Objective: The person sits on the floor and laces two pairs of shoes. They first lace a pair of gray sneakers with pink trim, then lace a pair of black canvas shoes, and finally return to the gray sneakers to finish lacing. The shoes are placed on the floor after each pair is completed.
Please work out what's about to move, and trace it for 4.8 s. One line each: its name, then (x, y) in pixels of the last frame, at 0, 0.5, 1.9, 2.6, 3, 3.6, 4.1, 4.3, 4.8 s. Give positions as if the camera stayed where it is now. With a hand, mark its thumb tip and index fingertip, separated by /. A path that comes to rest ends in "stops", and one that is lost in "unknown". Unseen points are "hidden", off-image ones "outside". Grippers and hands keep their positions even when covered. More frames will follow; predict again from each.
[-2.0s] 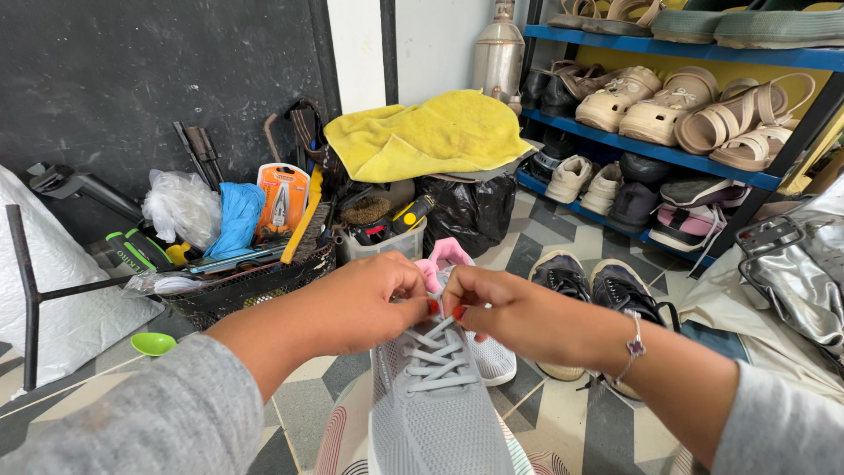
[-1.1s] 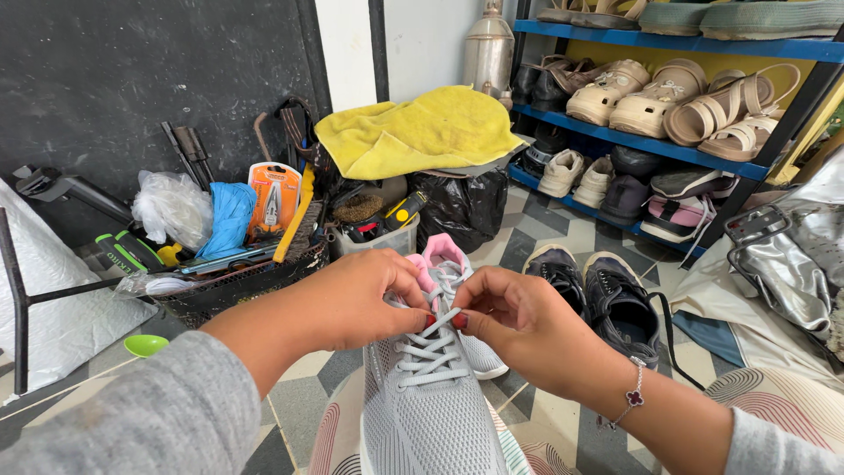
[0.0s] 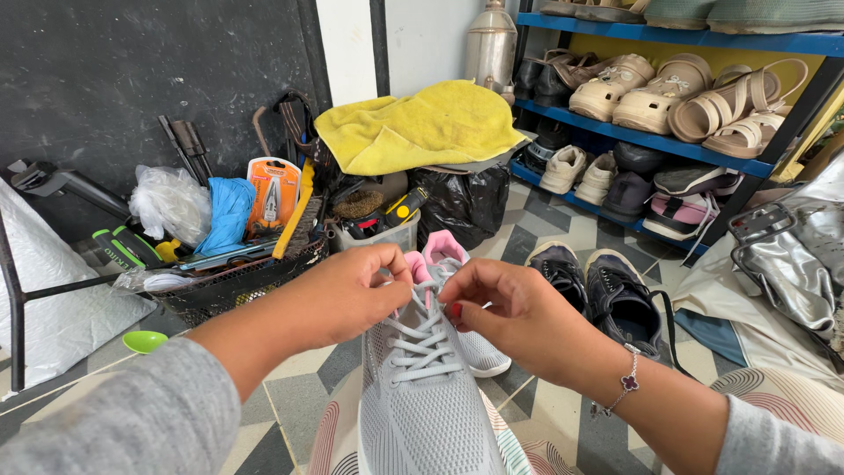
gray sneaker with pink trim: (425, 383) (425, 379) (408, 384) (410, 385) (405, 388) (402, 404) (412, 398) (407, 393) (401, 378)
left hand: (408, 296)/(401, 299) (380, 273)/(380, 290) (392, 309)/(388, 298) (382, 295)/(380, 305) (383, 297)/(373, 308) (418, 326)/(379, 326) (408, 309)/(379, 307) (406, 313)/(374, 309) (368, 296)/(408, 294)
right hand: (455, 314)/(442, 306) (447, 291)/(420, 287) (429, 295)/(419, 304) (434, 296)/(411, 312) (433, 293)/(413, 304) (421, 300)/(413, 314) (416, 305)/(434, 307) (422, 299)/(446, 299) (425, 292)/(431, 295)

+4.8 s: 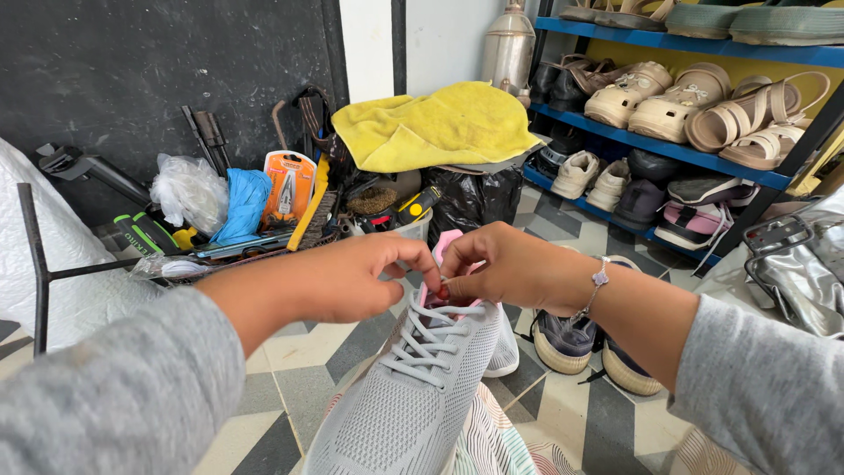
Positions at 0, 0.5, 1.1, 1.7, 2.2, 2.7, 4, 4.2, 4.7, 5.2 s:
gray sneaker with pink trim: (413, 379) (415, 372) (429, 363) (416, 364) (404, 361) (398, 361) (406, 367) (407, 367) (403, 368) (413, 317)
left hand: (382, 296)/(422, 295) (411, 297)/(423, 293) (407, 290)/(417, 284) (360, 326)/(375, 300) (358, 331)/(375, 319) (340, 311)/(355, 316) (380, 301)/(384, 321) (381, 299)/(375, 314) (362, 298)/(351, 311) (355, 249)/(362, 260)
right hand: (440, 294)/(445, 298) (461, 274)/(459, 278) (431, 358)/(470, 256) (458, 426)/(452, 310) (459, 442)/(448, 296) (472, 443)/(438, 293) (475, 463)/(425, 301) (483, 464)/(428, 307) (478, 461)/(432, 303) (475, 408)/(458, 253)

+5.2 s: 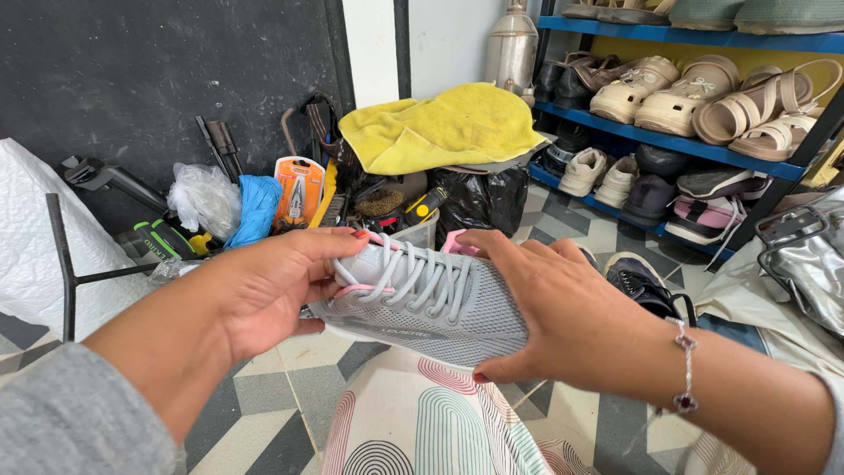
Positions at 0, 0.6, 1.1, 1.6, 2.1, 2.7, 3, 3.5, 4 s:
gray sneaker with pink trim: (422, 301) (409, 388) (413, 386) (417, 385) (421, 388) (422, 290) (443, 307) (455, 294) (462, 281)
gray sneaker with pink trim: (458, 244) (458, 244) (458, 244) (458, 244) (458, 244) (458, 244) (494, 282) (511, 279) (518, 280)
left hand: (365, 238)/(371, 249) (387, 329)/(380, 315) (429, 316)/(448, 322) (443, 302)/(440, 292) (404, 335)/(367, 351) (395, 240)/(408, 228) (424, 268)/(436, 258) (461, 252)/(472, 251) (474, 238)/(477, 226)
right hand: (482, 385)/(463, 239) (526, 435)/(440, 312) (498, 386)/(465, 311) (463, 320)/(469, 315) (521, 431)/(467, 310) (505, 349)/(493, 299) (501, 283)/(474, 242) (535, 256)/(518, 256) (628, 284)/(657, 279)

